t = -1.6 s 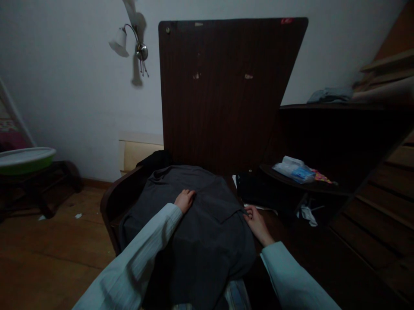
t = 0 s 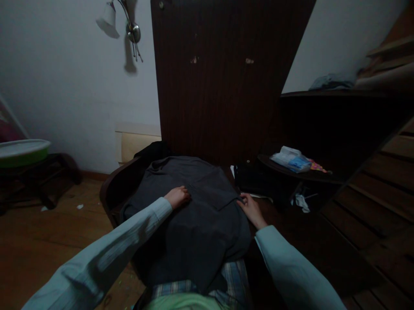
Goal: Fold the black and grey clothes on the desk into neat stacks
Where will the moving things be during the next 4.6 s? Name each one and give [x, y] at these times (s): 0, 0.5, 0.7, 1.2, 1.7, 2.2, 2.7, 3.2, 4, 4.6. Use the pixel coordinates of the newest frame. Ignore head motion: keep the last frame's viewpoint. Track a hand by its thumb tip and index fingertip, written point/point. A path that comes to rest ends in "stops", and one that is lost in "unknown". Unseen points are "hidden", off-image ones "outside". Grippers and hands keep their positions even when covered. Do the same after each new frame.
left hand: [188, 201]/[188, 204] [184, 199]/[185, 200] [188, 201]/[188, 204] [185, 200]/[186, 203] [180, 199]/[180, 201] [183, 210]/[186, 205] [137, 208]/[141, 197] [131, 201]/[130, 201] [125, 198]/[130, 196] [125, 196]/[131, 194]
right hand: [238, 202]/[239, 199] [239, 202]/[239, 198] [239, 202]/[240, 198] [240, 201]/[240, 198] [242, 200]/[242, 197] [239, 202]/[241, 198] [239, 202]/[241, 199] [238, 201]/[240, 199] [245, 200]/[243, 196] [247, 198]/[246, 195]

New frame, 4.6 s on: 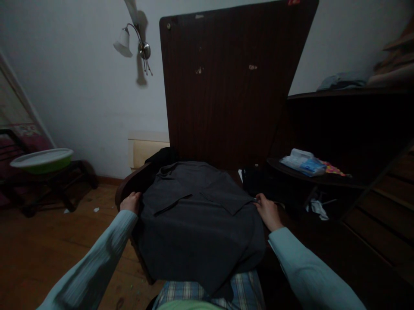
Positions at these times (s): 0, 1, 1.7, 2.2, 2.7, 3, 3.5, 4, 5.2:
dark grey shirt: [199, 219] [199, 219] [199, 219] [201, 220] [201, 220] [203, 220] [209, 218] [203, 220] [205, 221]
left hand: [137, 199]/[142, 197] [169, 219]/[172, 206] [186, 195]/[187, 196] [192, 211]/[192, 198] [201, 208]/[202, 196] [203, 205]/[205, 197] [193, 201]/[196, 192] [169, 175]/[168, 171] [179, 195]/[176, 193]
right hand: [256, 203]/[255, 200] [228, 217]/[222, 209] [218, 206]/[216, 205] [240, 193]/[239, 195] [243, 208]/[248, 205] [254, 213]/[252, 210] [236, 195]/[237, 191] [187, 204]/[184, 199] [196, 189]/[201, 191]

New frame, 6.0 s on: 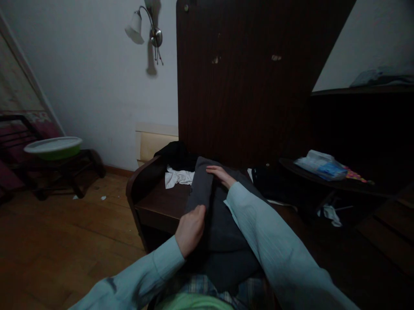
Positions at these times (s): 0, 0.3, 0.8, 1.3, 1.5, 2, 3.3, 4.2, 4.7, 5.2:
dark grey shirt: [220, 220] [223, 221] [220, 222] [218, 220] [217, 222] [219, 225] [222, 219] [228, 223] [227, 225] [223, 222]
left hand: [197, 220]/[201, 217] [208, 221]/[212, 217] [203, 239]/[204, 236] [210, 220]/[209, 203] [212, 223]/[208, 204] [215, 209]/[210, 204] [219, 183]/[218, 175] [223, 188]/[225, 181] [222, 188]/[224, 178] [220, 189]/[222, 178]
right hand: [206, 172]/[205, 169] [208, 181]/[206, 172] [206, 181]/[203, 169] [207, 180]/[206, 171] [207, 181]/[207, 170] [206, 199]/[201, 192] [218, 189]/[218, 189] [272, 241]/[270, 236] [275, 266]/[273, 266] [239, 221]/[234, 217]

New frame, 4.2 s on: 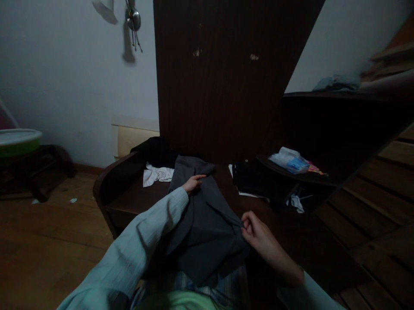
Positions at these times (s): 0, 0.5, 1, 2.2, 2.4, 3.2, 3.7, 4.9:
dark grey shirt: [207, 219] [206, 220] [202, 217] [205, 218] [203, 218] [201, 220] [194, 220] [193, 222]
left hand: [203, 185]/[206, 177] [202, 184]/[205, 175] [201, 185]/[203, 175] [204, 199]/[205, 190] [202, 196]/[203, 187] [204, 197]/[203, 189] [185, 171]/[191, 165] [182, 197]/[183, 188]
right hand: [245, 232]/[243, 228] [246, 255]/[245, 255] [215, 216]/[211, 213] [210, 195]/[209, 187] [203, 183]/[203, 174] [199, 183]/[194, 179] [201, 185]/[195, 174] [201, 182]/[199, 178]

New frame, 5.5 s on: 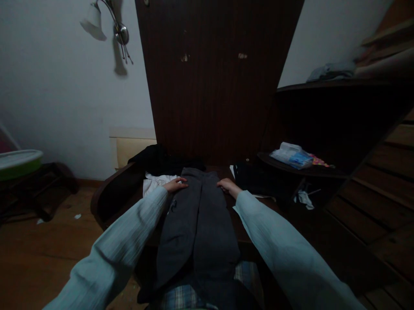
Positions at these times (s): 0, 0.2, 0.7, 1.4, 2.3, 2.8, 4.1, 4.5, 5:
dark grey shirt: [198, 226] [199, 226] [207, 211] [213, 213] [213, 213] [214, 215] [219, 214] stops
left hand: [187, 185]/[187, 182] [189, 188]/[191, 184] [195, 164]/[195, 162] [196, 201]/[195, 189] [185, 227]/[185, 232] [207, 241]/[204, 241] [218, 217]/[214, 218] stops
right hand: [217, 186]/[218, 187] [217, 188]/[215, 188] [220, 162]/[222, 158] [213, 195]/[211, 187] [210, 193]/[210, 196] [210, 196]/[209, 192] [214, 193]/[212, 194] [213, 192]/[212, 190] [215, 193]/[213, 189]

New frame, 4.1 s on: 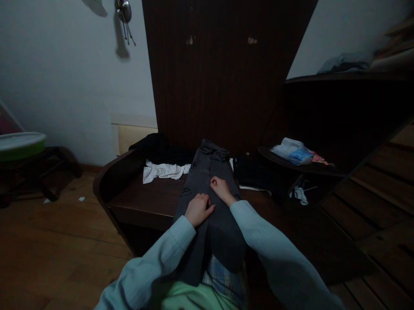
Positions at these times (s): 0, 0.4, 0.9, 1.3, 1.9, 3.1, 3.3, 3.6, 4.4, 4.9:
dark grey shirt: [215, 203] [215, 203] [215, 202] [213, 203] [214, 200] [216, 199] [217, 199] [212, 191] [211, 191] [213, 188]
left hand: [214, 206]/[209, 206] [213, 203]/[209, 207] [214, 204]/[210, 209] [215, 207]/[216, 198] [215, 207]/[215, 196] [217, 188]/[217, 180] [217, 183]/[217, 176] [217, 180]/[217, 174] [213, 245]/[214, 216] [197, 206]/[207, 198]
right hand: [212, 184]/[209, 184] [211, 183]/[210, 181] [212, 184]/[211, 180] [204, 184]/[203, 179] [205, 185]/[203, 180] [212, 178]/[211, 179] [212, 192]/[214, 194] [216, 201]/[216, 202] [213, 205]/[217, 204] [207, 215]/[214, 204]

